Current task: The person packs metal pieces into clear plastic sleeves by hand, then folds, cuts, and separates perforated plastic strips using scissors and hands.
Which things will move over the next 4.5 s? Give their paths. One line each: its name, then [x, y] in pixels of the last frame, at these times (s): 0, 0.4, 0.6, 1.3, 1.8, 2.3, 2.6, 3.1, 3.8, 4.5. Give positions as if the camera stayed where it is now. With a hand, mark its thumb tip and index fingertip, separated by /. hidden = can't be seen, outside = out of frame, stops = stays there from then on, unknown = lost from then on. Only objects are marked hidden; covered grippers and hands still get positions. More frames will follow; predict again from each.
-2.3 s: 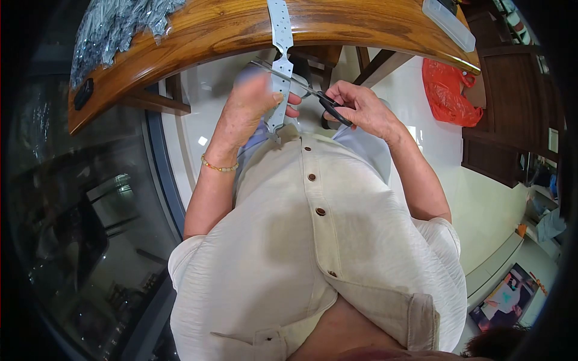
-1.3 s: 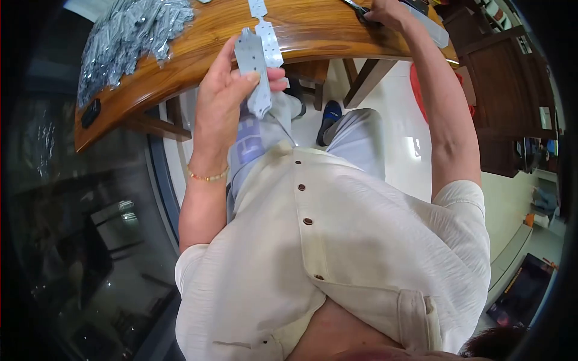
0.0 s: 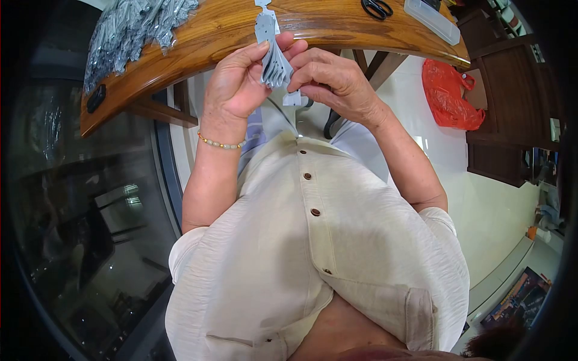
folded bundle of gray perforated strip: [272, 56] [277, 58] [278, 53] [286, 34] [306, 42] [299, 45] [311, 57] [314, 62] [284, 102] [284, 107]
left hand: [261, 43]/[285, 37] [266, 46]/[290, 39] [266, 45]/[287, 37] [286, 45]/[281, 29] [314, 44]/[309, 29] [306, 49]/[303, 36] [315, 59]/[318, 41] [313, 63]/[322, 51] [297, 99]/[306, 88] [282, 99]/[282, 94]
right hand: [300, 93]/[295, 85] [297, 76]/[302, 69] [297, 70]/[304, 58] [297, 68]/[289, 59] [316, 80]/[303, 92] [305, 82]/[294, 94] [317, 102]/[296, 106] [309, 116]/[295, 110] [304, 88]/[305, 83] [306, 111]/[306, 104]

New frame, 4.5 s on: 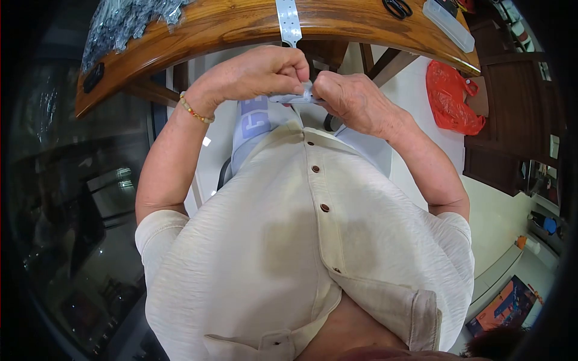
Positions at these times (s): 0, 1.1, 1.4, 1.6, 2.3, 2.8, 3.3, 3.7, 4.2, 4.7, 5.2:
folded bundle of gray perforated strip: [300, 95] [275, 38] outside outside outside outside outside outside outside outside outside
long gray perforated strip: [287, 16] [287, 16] [287, 16] [287, 16] [287, 16] [287, 16] [287, 16] outside outside stops
left hand: [299, 86]/[298, 81] [247, 35]/[259, 26] outside outside outside outside unknown
right hand: [321, 102]/[324, 94] [311, 59]/[281, 36] [325, 1]/outside outside outside outside outside outside [352, 7]/outside outside outside

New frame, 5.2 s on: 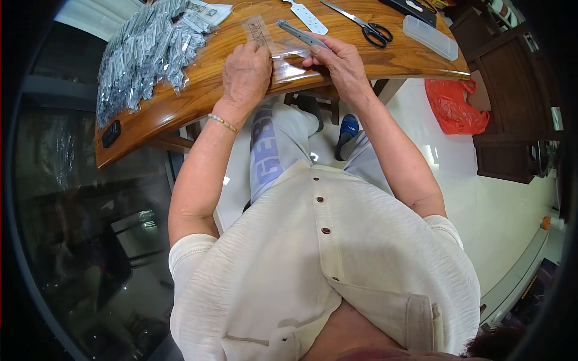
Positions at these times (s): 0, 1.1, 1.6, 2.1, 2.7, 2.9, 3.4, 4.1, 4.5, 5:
folded bundle of gray perforated strip: [303, 36] [306, 25] [307, 26] [305, 30] [317, 26] [291, 23] [294, 27] [297, 30] [311, 64] [311, 63]
clear plastic sleeve: [258, 34] [262, 46] [271, 50] [275, 45] [266, 56] [261, 55] [259, 54] [262, 55] [260, 56] [260, 62]
left hand: [268, 60]/[265, 56] [289, 61]/[281, 55] [290, 52]/[280, 64] [275, 56]/[271, 59] [282, 57]/[280, 59] [287, 57]/[281, 58] [284, 58]/[280, 61] [286, 60]/[282, 60] [284, 60]/[282, 59] [289, 56]/[281, 62]
right hand: [314, 46]/[301, 36] [313, 36]/[304, 29] [312, 42]/[308, 38] [312, 40]/[300, 29] [323, 41]/[314, 28] [303, 37]/[290, 23] [304, 37]/[293, 26] [309, 39]/[296, 29] [322, 74]/[309, 65] [336, 80]/[318, 61]

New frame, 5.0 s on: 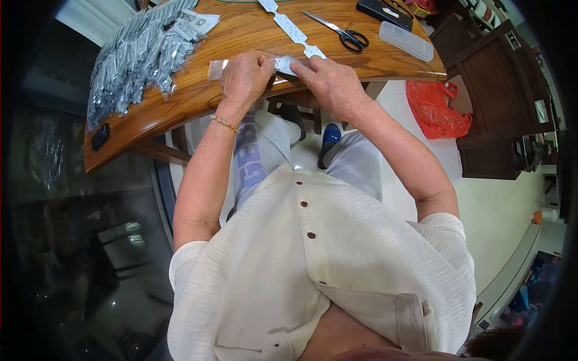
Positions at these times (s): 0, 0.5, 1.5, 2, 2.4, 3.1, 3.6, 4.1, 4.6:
folded bundle of gray perforated strip: [290, 67] [296, 72] [298, 57] [273, 67] [272, 71] [276, 85] [277, 88] [277, 87] [263, 77]
clear plastic sleeve: [243, 68] [258, 58] [278, 46] [250, 54] [257, 58] [270, 81] [273, 86] [275, 86] [261, 75]
left hand: [270, 61]/[263, 67] [282, 62]/[274, 64] [276, 67]/[276, 63] [257, 52]/[275, 50] [266, 58]/[291, 56] [284, 74]/[306, 74] [277, 73]/[296, 71] [272, 70]/[295, 68] [245, 51]/[270, 46]
right hand: [313, 82]/[296, 65] [314, 85]/[303, 69] [315, 73]/[306, 56] [290, 87]/[280, 69] [296, 92]/[283, 73] [300, 104]/[288, 84] [299, 108]/[287, 91] [299, 108]/[289, 90] [308, 110]/[294, 96]

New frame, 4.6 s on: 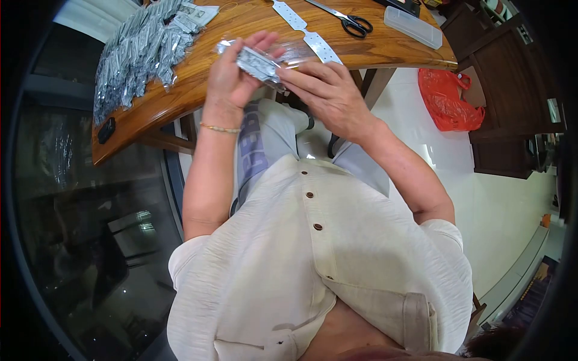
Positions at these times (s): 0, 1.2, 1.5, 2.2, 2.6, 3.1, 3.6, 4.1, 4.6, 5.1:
folded bundle of gray perforated strip: [258, 66] [238, 32] [238, 28] [237, 29] [236, 31] [148, 32] hidden hidden hidden hidden
long gray perforated strip: [290, 15] [290, 15] [290, 15] [290, 15] [290, 15] [290, 15] [290, 15] [290, 15] [321, 49] [322, 50]
clear plastic sleeve: [256, 64] [238, 32] [238, 28] [237, 29] [236, 31] [148, 32] hidden hidden hidden hidden
left hand: [240, 40]/[266, 34] [225, 14]/[238, 19] [226, 12]/[240, 17] [225, 13]/[240, 19] [234, 21]/[237, 26] [144, 16]/[124, 25] [252, 66]/[244, 43] [313, 86]/[315, 75] [346, 79]/[347, 83] [336, 65]/[349, 73]
right hand: [305, 98]/[288, 84] outside outside outside outside [366, 115]/[360, 103] [331, 318]/[296, 298] [327, 319]/[292, 296] [341, 325]/[309, 298] [323, 332]/[274, 305]

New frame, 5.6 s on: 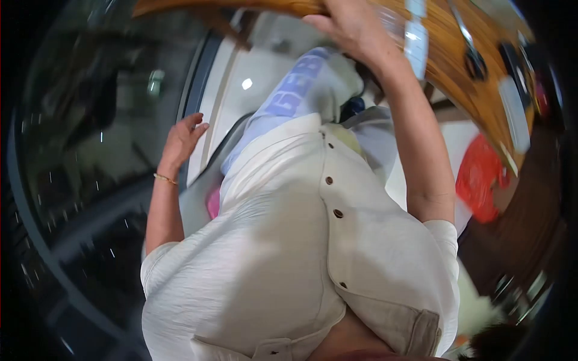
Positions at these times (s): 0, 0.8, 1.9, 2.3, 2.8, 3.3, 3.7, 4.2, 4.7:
pink plastic bag: [214, 202] [218, 223] [230, 227] [229, 230] [243, 221] [244, 220] [242, 223] stops
black electronic device: hidden [224, 231] [224, 231] [224, 231] [232, 224] [233, 223] [231, 226] stops
left hand: [206, 123]/[200, 116] [216, 212]/[216, 212] [214, 222]/[213, 213] [215, 225]/[213, 218] [243, 229]/[240, 229] [249, 225]/[239, 221] [248, 226]/[236, 228] [246, 224]/[236, 236] [247, 225]/[236, 236]
right hand: [313, 14]/outside [302, 15]/outside [295, 16]/outside stops

